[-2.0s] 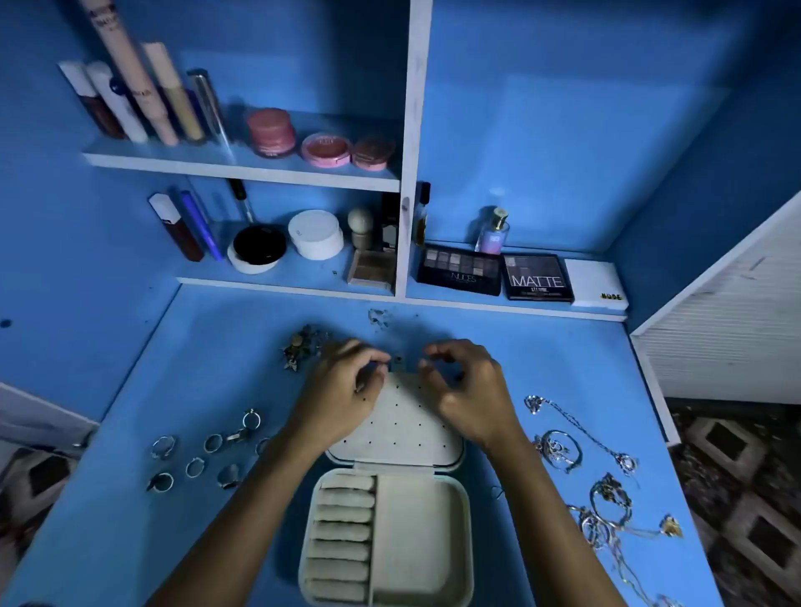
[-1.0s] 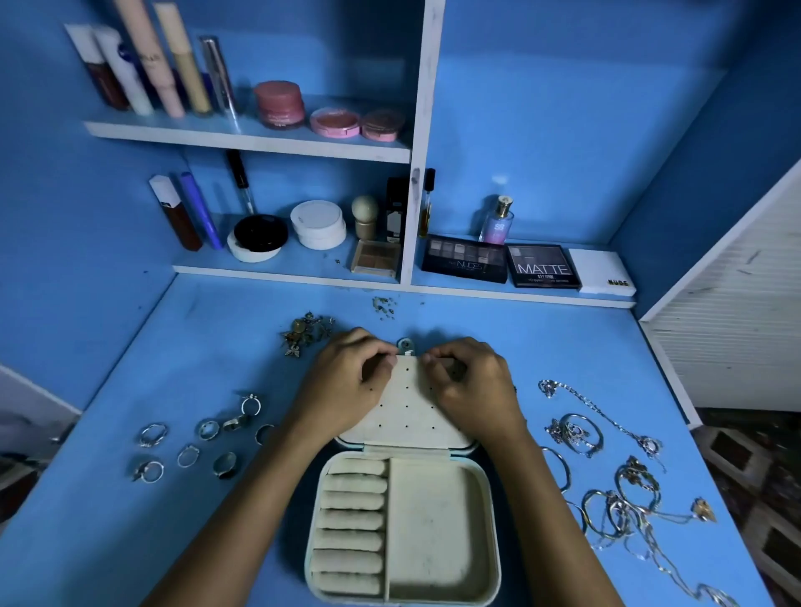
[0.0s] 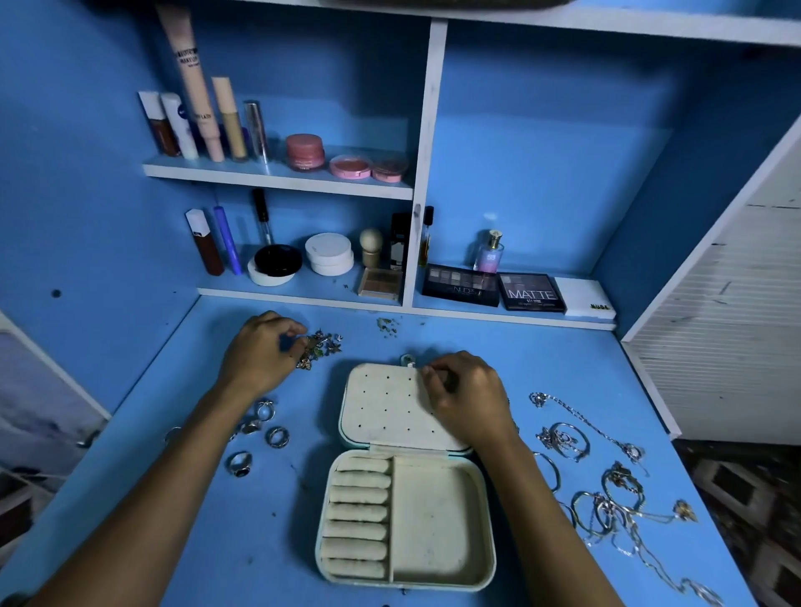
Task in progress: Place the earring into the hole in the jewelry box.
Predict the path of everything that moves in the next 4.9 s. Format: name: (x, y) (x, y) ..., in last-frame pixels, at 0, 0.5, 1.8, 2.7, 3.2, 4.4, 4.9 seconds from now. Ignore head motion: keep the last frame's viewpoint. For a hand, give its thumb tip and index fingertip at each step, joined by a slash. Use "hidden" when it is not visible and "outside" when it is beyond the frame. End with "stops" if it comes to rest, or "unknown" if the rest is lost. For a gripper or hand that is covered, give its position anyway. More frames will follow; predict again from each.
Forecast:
left hand: (300, 342)/(302, 332) (305, 342)/(310, 340) (363, 383)/(356, 363) (369, 391)/(365, 377) (369, 379)/(368, 373) (369, 376)/(367, 366) (367, 375)/(367, 364)
right hand: (427, 371)/(430, 373) (427, 370)/(430, 372) (426, 370)/(429, 371) (425, 369)/(429, 372) (425, 369)/(429, 371) (392, 331)/(382, 333) (394, 326)/(391, 327)

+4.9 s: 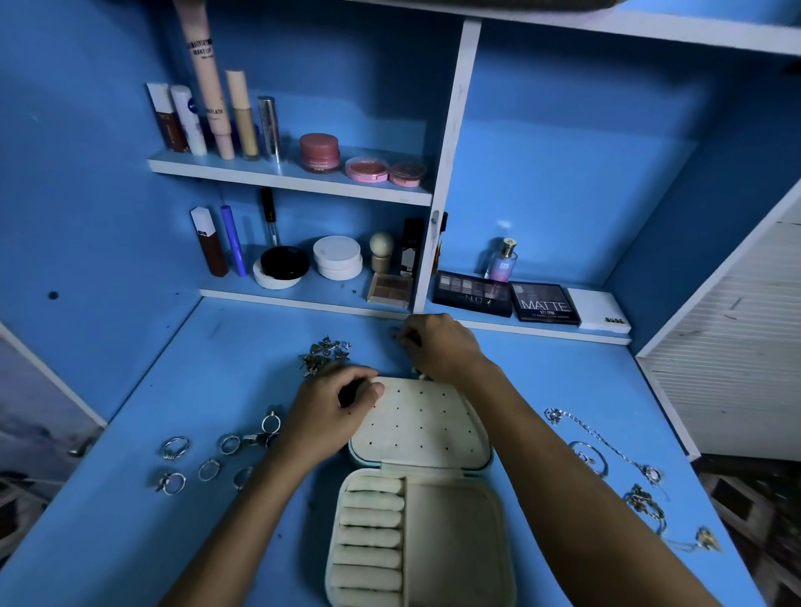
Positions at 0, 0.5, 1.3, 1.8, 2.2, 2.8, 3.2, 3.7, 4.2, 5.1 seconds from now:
white perforated earring panel of the jewelry box: (419, 423) (422, 418) (433, 482) (430, 507) (428, 510) (426, 520) (420, 528) (419, 529) (418, 537) (377, 543)
tiny earring back: hidden hidden hidden (420, 427) (400, 453) (374, 482) (360, 505) (356, 510) hidden hidden
left hand: (378, 387)/(377, 375) (379, 382)/(381, 369) (361, 481)/(352, 472) (349, 519)/(346, 523) (349, 520)/(346, 522) (349, 519)/(346, 522) (346, 518)/(341, 512) (345, 518)/(337, 515) stops
right hand: (405, 336)/(401, 337) (459, 342)/(453, 338) (462, 372)/(456, 371) (428, 429)/(421, 432) (408, 454)/(402, 460) (383, 485)/(373, 470) (366, 502)/(360, 477) (359, 511)/(354, 484) (361, 519)/(350, 502) (348, 527)/(348, 507)

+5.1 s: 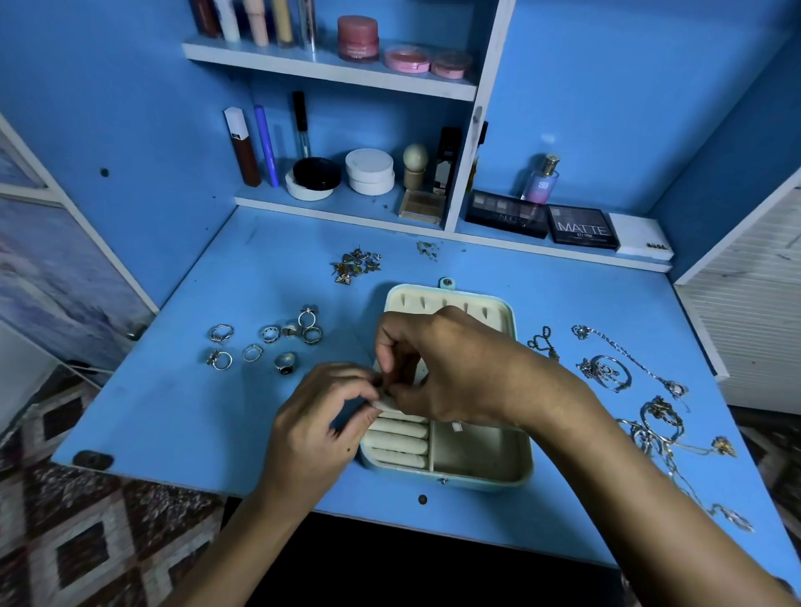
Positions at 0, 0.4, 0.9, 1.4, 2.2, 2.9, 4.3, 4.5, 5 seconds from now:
white perforated earring panel of the jewelry box: (407, 414) (454, 383) (461, 321) (450, 319) (444, 325) stops
gold and green stud earring: hidden hidden hidden hidden hidden hidden (412, 272) (419, 281) (426, 286)
left hand: (377, 392)/(372, 389) (382, 375)/(376, 372) (412, 295)/(398, 274) (408, 295)/(398, 267) (376, 264)/(374, 253) (361, 272)/(349, 266) (414, 283)/(408, 260) (420, 289)/(423, 275) (430, 293)/(430, 279)
right hand: (383, 392)/(384, 372) (421, 345)/(421, 325) (528, 262)/(511, 277) (485, 281)/(489, 280) (479, 286)/(485, 290) stops

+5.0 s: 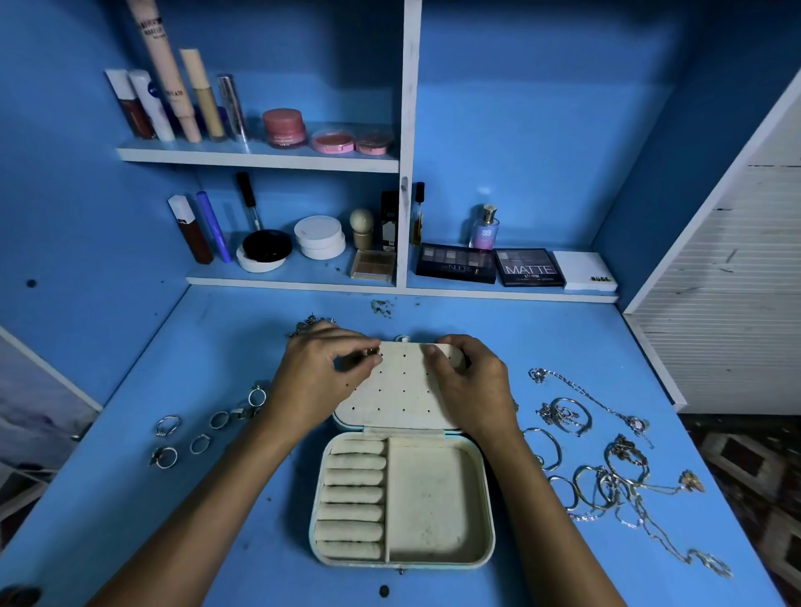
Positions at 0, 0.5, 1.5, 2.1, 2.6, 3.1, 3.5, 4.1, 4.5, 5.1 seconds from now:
white perforated earring panel of the jewelry box: (400, 387) (400, 388) (401, 387) (404, 389) (403, 388) (404, 388) (403, 388) (400, 381) (398, 397) (408, 456)
gold and green stud earring: (373, 352) (377, 355) hidden hidden hidden hidden hidden hidden (369, 382) hidden
left hand: (378, 358)/(376, 344) (380, 361)/(379, 347) (382, 357)/(379, 347) (377, 360)/(368, 345) (378, 361)/(367, 346) (378, 361)/(369, 346) (378, 361)/(369, 345) (376, 353)/(365, 333) (370, 383)/(356, 360) (366, 467)/(350, 462)
right hand: (431, 345)/(438, 344) (430, 346)/(439, 345) (430, 346)/(439, 345) (428, 319)/(441, 348) (402, 294)/(392, 292) (407, 291)/(396, 290) (407, 304)/(406, 306) (440, 298)/(433, 297) (432, 312)/(422, 311) (405, 367)/(394, 372)

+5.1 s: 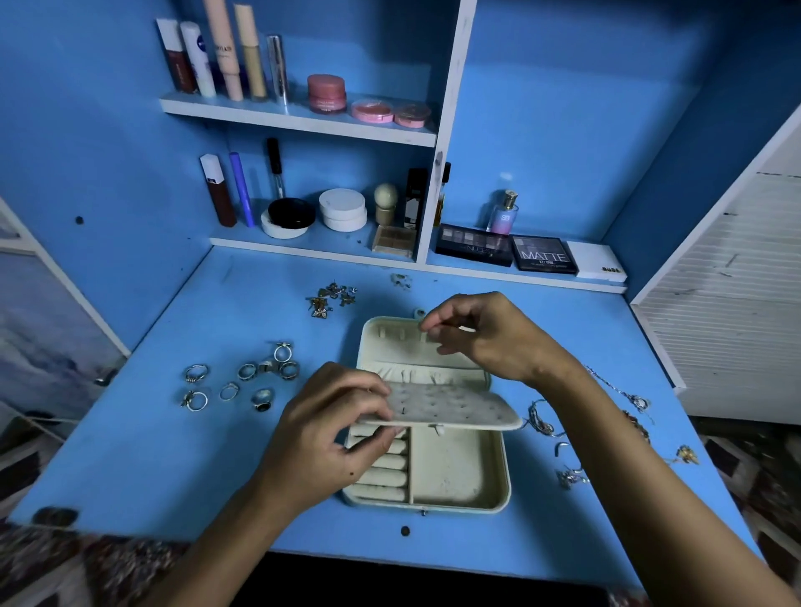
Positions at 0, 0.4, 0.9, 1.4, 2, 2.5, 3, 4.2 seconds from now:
white perforated earring panel of the jewelry box: (441, 405) (439, 414) (434, 420) (431, 422) (427, 424) (410, 428) (396, 429) (430, 355)
tiny earring back: (425, 332) (415, 374) (404, 404) (400, 409) hidden hidden hidden hidden
left hand: (400, 414)/(386, 407) (398, 426)/(384, 417) (397, 429)/(378, 393) (394, 431)/(368, 385) (394, 431)/(366, 385) (392, 431)/(366, 388) (391, 433)/(365, 391) (416, 343)/(385, 313)
right hand: (433, 331)/(423, 334) (423, 377)/(411, 375) (414, 396)/(424, 385) (395, 392)/(413, 393) (389, 400)/(408, 399) (397, 409)/(408, 403) (396, 414)/(402, 408) (486, 294)/(474, 321)

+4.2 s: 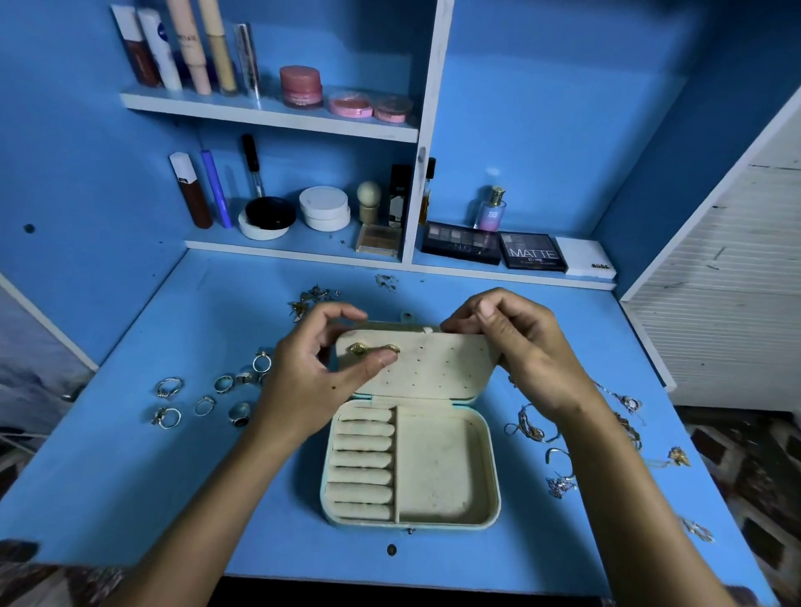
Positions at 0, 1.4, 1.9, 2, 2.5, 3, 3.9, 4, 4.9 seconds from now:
gold and green stud earring: (390, 349) (391, 326) (391, 326) (391, 326) (391, 326) (391, 326) (391, 326) (391, 326) hidden
small silver stud earring: hidden hidden hidden hidden hidden hidden (357, 282) (369, 287) (412, 322)
left hand: (399, 353)/(366, 321) (377, 343)/(372, 317) (319, 267)/(322, 271) (306, 267)/(306, 271) (313, 290)/(306, 293) (304, 287)/(301, 291) (359, 289)/(364, 269) (371, 292)/(376, 275) (420, 337)/(417, 312)
right hand: (471, 300)/(460, 327) (448, 323)/(454, 300) (448, 323)/(453, 302) stops

